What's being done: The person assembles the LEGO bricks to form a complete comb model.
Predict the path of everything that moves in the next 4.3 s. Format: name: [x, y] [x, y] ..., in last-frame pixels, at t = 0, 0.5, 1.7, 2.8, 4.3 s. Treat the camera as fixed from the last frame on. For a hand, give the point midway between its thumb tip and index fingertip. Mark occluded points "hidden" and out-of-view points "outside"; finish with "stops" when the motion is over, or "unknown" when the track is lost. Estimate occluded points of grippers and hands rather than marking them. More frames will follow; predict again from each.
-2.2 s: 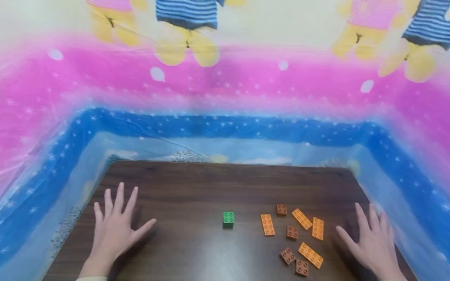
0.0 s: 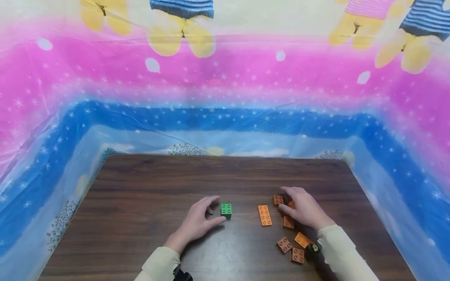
brown 2x2 LEGO brick: [278, 200] [278, 200] [278, 198] [255, 204] [231, 208]
right hand: [273, 194] [272, 198] [272, 196] [250, 200] [227, 203]

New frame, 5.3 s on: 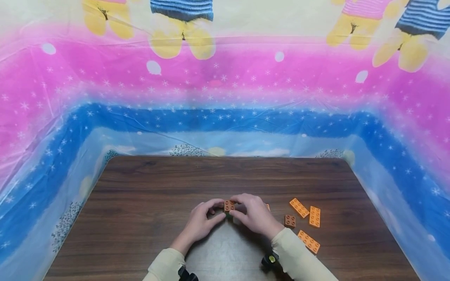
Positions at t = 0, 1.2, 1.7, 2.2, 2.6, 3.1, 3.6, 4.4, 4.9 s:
right hand: [224, 203] [225, 202] [225, 202] [226, 202] [226, 202] [226, 202] [226, 203] [247, 197] [256, 202]

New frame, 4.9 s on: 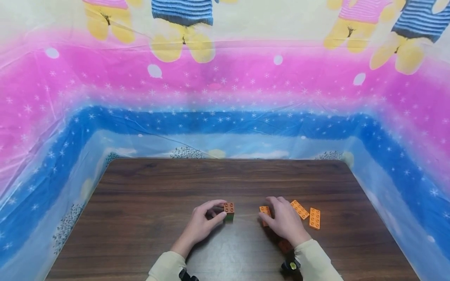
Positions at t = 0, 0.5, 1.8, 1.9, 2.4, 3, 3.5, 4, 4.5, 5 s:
orange 2x4 LEGO plate: [265, 215] [265, 214] [265, 213] [265, 213] [263, 209] [261, 206] [256, 203] [252, 202] [247, 203] [241, 205]
right hand: [257, 203] [259, 213] [257, 210] [257, 209] [255, 206] [252, 203] [248, 201] [244, 199] [239, 200] [234, 201]

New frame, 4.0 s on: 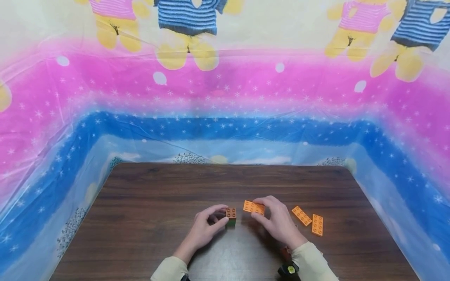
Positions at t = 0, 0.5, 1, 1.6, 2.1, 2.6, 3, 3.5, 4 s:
orange 2x4 LEGO plate: [255, 208] [250, 209] [244, 210] [240, 212] [237, 212] stops
right hand: [246, 205] [242, 205] [236, 206] [233, 207] stops

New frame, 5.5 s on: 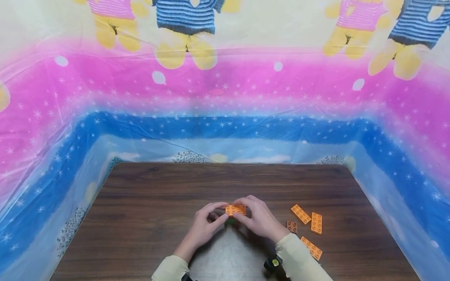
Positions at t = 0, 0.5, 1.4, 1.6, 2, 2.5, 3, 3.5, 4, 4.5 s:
right hand: [228, 206] [228, 206] [228, 207] [229, 206] [235, 205] [245, 206] [256, 207] [264, 217] [266, 232] [269, 242]

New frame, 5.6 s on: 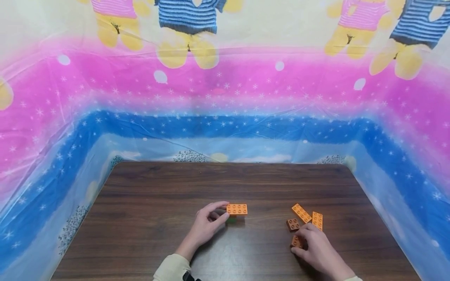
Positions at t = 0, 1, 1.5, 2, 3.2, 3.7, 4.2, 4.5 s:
brown 2x2 LEGO brick: [297, 242] [294, 230] [284, 222] [272, 215] [247, 207] [239, 206] stops
right hand: [284, 239] [281, 225] [272, 217] [263, 212] [240, 204] [233, 203] stops

